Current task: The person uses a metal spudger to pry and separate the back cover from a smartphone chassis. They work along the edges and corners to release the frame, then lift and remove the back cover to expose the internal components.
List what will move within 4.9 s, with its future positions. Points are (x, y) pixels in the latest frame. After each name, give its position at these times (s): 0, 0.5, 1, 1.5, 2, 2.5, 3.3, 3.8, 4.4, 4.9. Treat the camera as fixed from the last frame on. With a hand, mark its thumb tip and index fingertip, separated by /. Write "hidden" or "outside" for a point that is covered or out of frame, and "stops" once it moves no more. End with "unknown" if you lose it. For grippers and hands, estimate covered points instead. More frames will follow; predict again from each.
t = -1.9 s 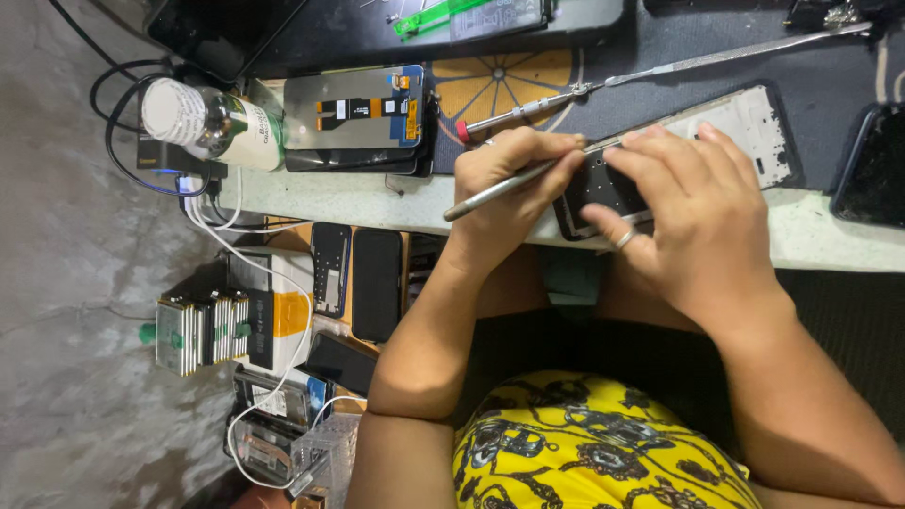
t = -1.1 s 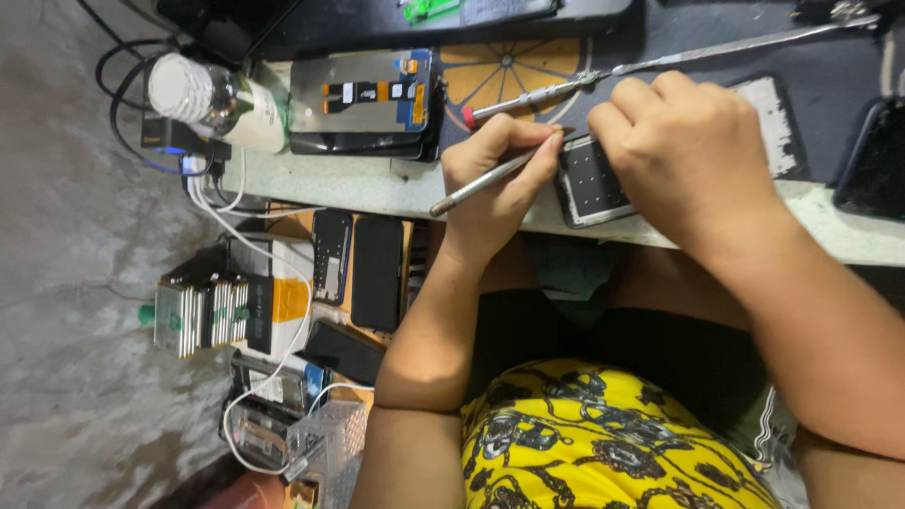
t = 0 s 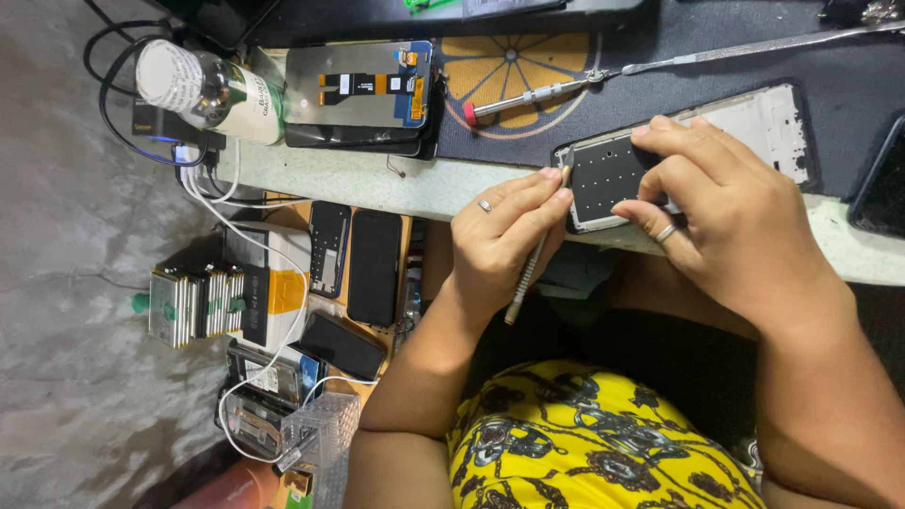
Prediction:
silver metal spudger blade: (537, 247) (530, 244) (540, 239) (539, 237) (543, 240) (519, 222) (561, 163) (487, 179) (505, 122) (536, 123)
left hand: (563, 205)/(566, 192) (568, 204)/(562, 192) (579, 196)/(580, 184) (572, 197)/(565, 191) (571, 196)/(567, 190) (560, 197)/(555, 177) (630, 142)/(621, 131) (552, 164)/(548, 145) (569, 123)/(568, 124) (599, 124)/(598, 121)
right hand: (625, 209)/(659, 193) (628, 201)/(655, 170) (614, 162)/(600, 141) (625, 134)/(640, 139) (707, 136)/(692, 135) (616, 193)/(624, 131) (637, 199)/(673, 140) (625, 205)/(669, 142) (630, 207)/(669, 150) (634, 210)/(674, 153)

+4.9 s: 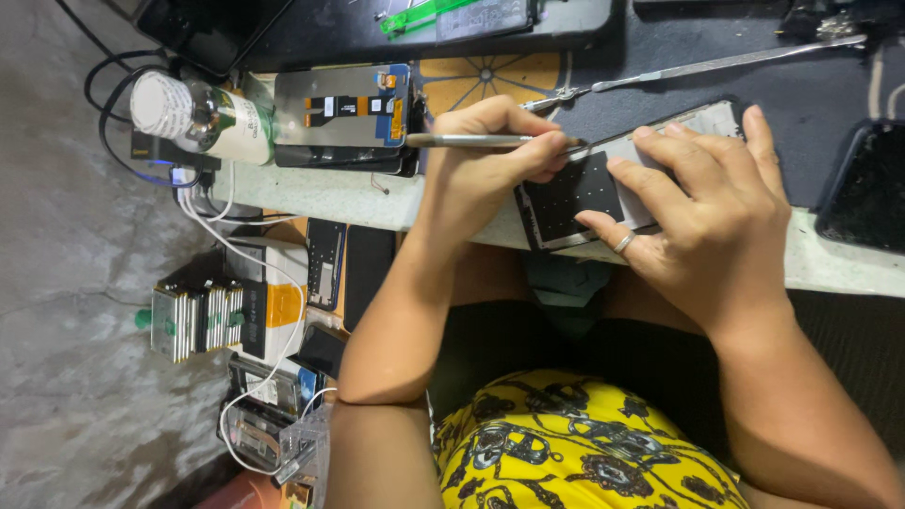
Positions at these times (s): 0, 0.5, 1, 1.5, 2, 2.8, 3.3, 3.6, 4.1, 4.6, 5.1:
silver metal spudger blade: (495, 140) (490, 144) (428, 177) (492, 148) (545, 118) (560, 118) (566, 128) (542, 191) (542, 198) (511, 215) (530, 236)
silver phone chassis with black pad: (632, 174) (627, 174) (627, 177) (630, 182) (633, 178) (611, 183) (609, 185) (611, 191) (598, 197) stops
left hand: (554, 139)/(554, 137) (552, 138)/(552, 135) (487, 167)/(483, 165) (553, 140)/(553, 141) (612, 117)/(607, 117) (628, 118)/(622, 116) (627, 127)/(620, 119) (603, 173)/(596, 157) (595, 179)/(595, 162) (568, 180)/(555, 181) (574, 177)/(564, 188)
right hand: (593, 221)/(626, 166) (589, 221)/(621, 167) (587, 215)/(621, 136) (590, 215)/(645, 133) (598, 221)/(650, 149) (600, 221)/(634, 168) (599, 218)/(637, 175) (646, 182)/(660, 159) (638, 135)/(646, 134) (668, 130)/(664, 134) (629, 159)/(639, 147)

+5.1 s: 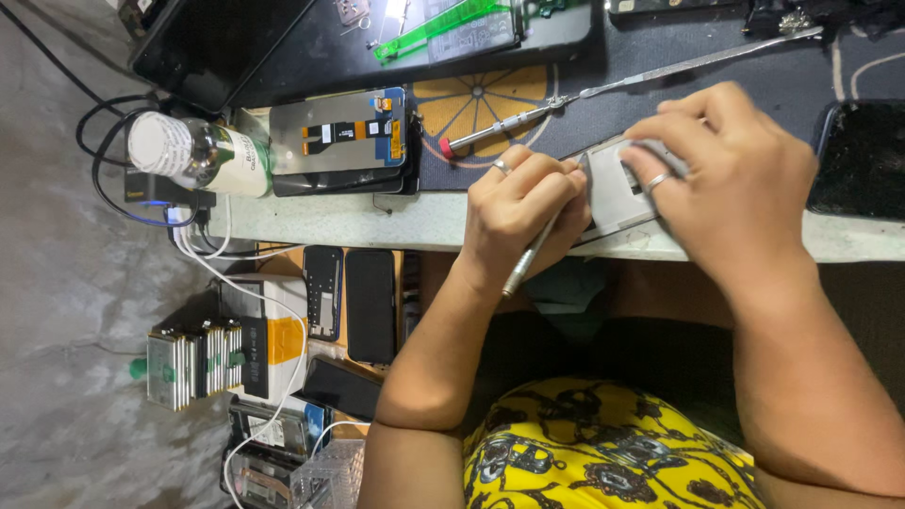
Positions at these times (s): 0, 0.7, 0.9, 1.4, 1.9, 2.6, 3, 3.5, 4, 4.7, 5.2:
silver metal spudger blade: (543, 235) (523, 231) (523, 225) (526, 225) (534, 234) (546, 228) (510, 223) (526, 221) (552, 253) (534, 226) (520, 221)
left hand: (581, 174)/(573, 185) (562, 175)/(558, 173) (558, 176)/(553, 177) (563, 177)/(558, 181) (579, 177)/(572, 181) (581, 182)/(576, 178) (559, 167)/(545, 169) (575, 174)/(561, 181) (582, 204)/(584, 185) (575, 179)/(565, 177) (564, 171)/(546, 169)
right hand: (630, 153)/(640, 140) (597, 145)/(605, 146) (604, 140)/(616, 149) (633, 134)/(652, 128) (605, 152)/(609, 145) (605, 145)/(611, 146) (589, 151)/(602, 157) (627, 132)/(640, 133) (625, 144)/(629, 142) (609, 159)/(614, 144) (606, 143)/(618, 142)

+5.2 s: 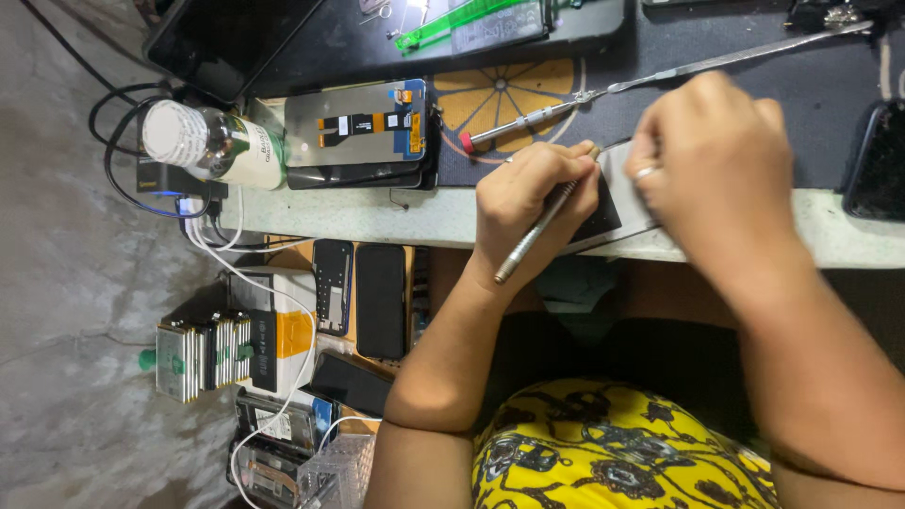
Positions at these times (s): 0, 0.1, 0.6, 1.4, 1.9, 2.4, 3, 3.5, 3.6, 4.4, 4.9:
silver metal spudger blade: (547, 216) (549, 217) (556, 220) (563, 219) (570, 184) (559, 190) (610, 140) (615, 150) (621, 150) (487, 198) (552, 213)
silver phone chassis with black pad: (619, 192) (619, 190) (623, 192) (632, 192) (634, 191) (628, 191) (626, 190) (629, 191) (632, 190) (615, 195) (632, 158)
left hand: (595, 166)/(577, 164) (596, 166)/(579, 164) (601, 167)/(586, 165) (615, 182)/(612, 170) (632, 154)/(613, 148) (619, 156)/(598, 157) (674, 125)/(648, 124) (675, 126)/(659, 120) (679, 131)/(667, 122) (549, 183)/(548, 171) (580, 218)/(585, 195)
right hand: (638, 138)/(652, 138) (661, 128)/(681, 129) (702, 119)/(714, 121) (665, 188)/(679, 135) (663, 180)/(676, 128) (669, 183)/(701, 120) (658, 184)/(695, 157) (712, 166)/(741, 132) (748, 145)/(773, 103) (625, 247)/(626, 199) (641, 214)/(669, 199)

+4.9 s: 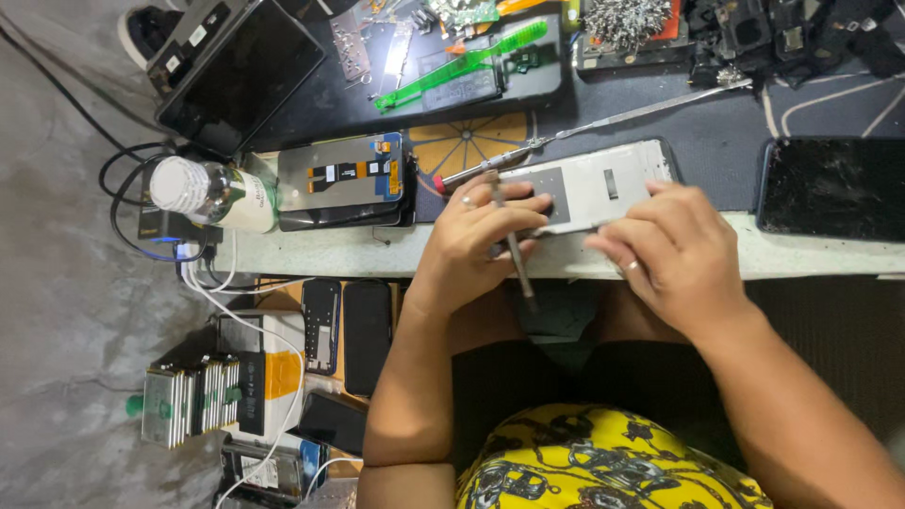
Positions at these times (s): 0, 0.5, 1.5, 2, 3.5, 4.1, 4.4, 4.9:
silver metal spudger blade: (512, 240) (435, 217) (453, 221) (457, 214) (426, 217) (475, 200) (479, 200) (483, 204)
silver phone chassis with black pad: (574, 191) (604, 144) hidden hidden hidden hidden hidden hidden
dark blue smartphone with cracked screen: (837, 188) (837, 188) (837, 188) (898, 166) (636, 177) (624, 161) (628, 163) (634, 183)
left hand: (537, 244)/(538, 223) (474, 195)/(469, 185) (488, 191)/(484, 183) (494, 189)/(489, 178) (467, 187)/(480, 187) (522, 183)/(493, 200) (527, 187)/(493, 203) (520, 203)/(495, 209)
right hand: (586, 237)/(606, 223) (687, 156)/(692, 135) (601, 200)/(605, 123) (854, 220)/(894, 110) (700, 242)/(701, 168) (683, 177)/(705, 143) (698, 178)/(700, 141) (708, 191)/(702, 158)

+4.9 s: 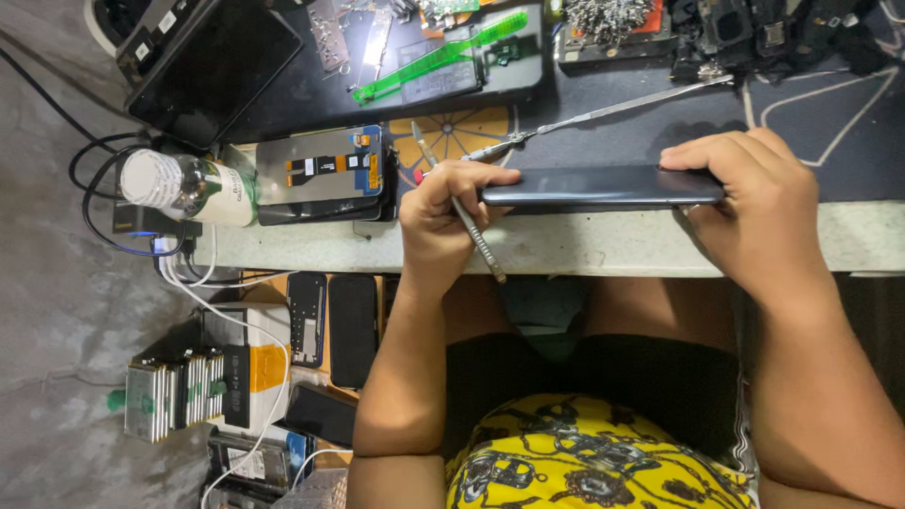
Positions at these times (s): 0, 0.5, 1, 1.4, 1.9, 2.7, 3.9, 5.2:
silver metal spudger blade: (460, 205) (458, 206) (458, 200) (484, 212) (472, 212) (485, 214) (483, 213) (452, 207)
dark blue smartphone with cracked screen: (604, 187) (603, 182) (604, 174) (606, 172) (595, 118) (612, 59) (624, 154) (581, 169)
left hand: (497, 203)/(471, 210) (508, 203)/(473, 204) (507, 197)/(472, 197) (534, 220)/(498, 211) (523, 219)/(490, 210) (532, 222)/(501, 213) (536, 228)/(499, 216) (497, 194)/(480, 171)
right hand: (683, 193)/(675, 160) (686, 198)/(675, 155) (691, 192)/(678, 158) (587, 191)/(623, 156) (579, 159)/(598, 114) (599, 148)/(628, 87) (698, 194)/(649, 150) (679, 183)/(714, 142)

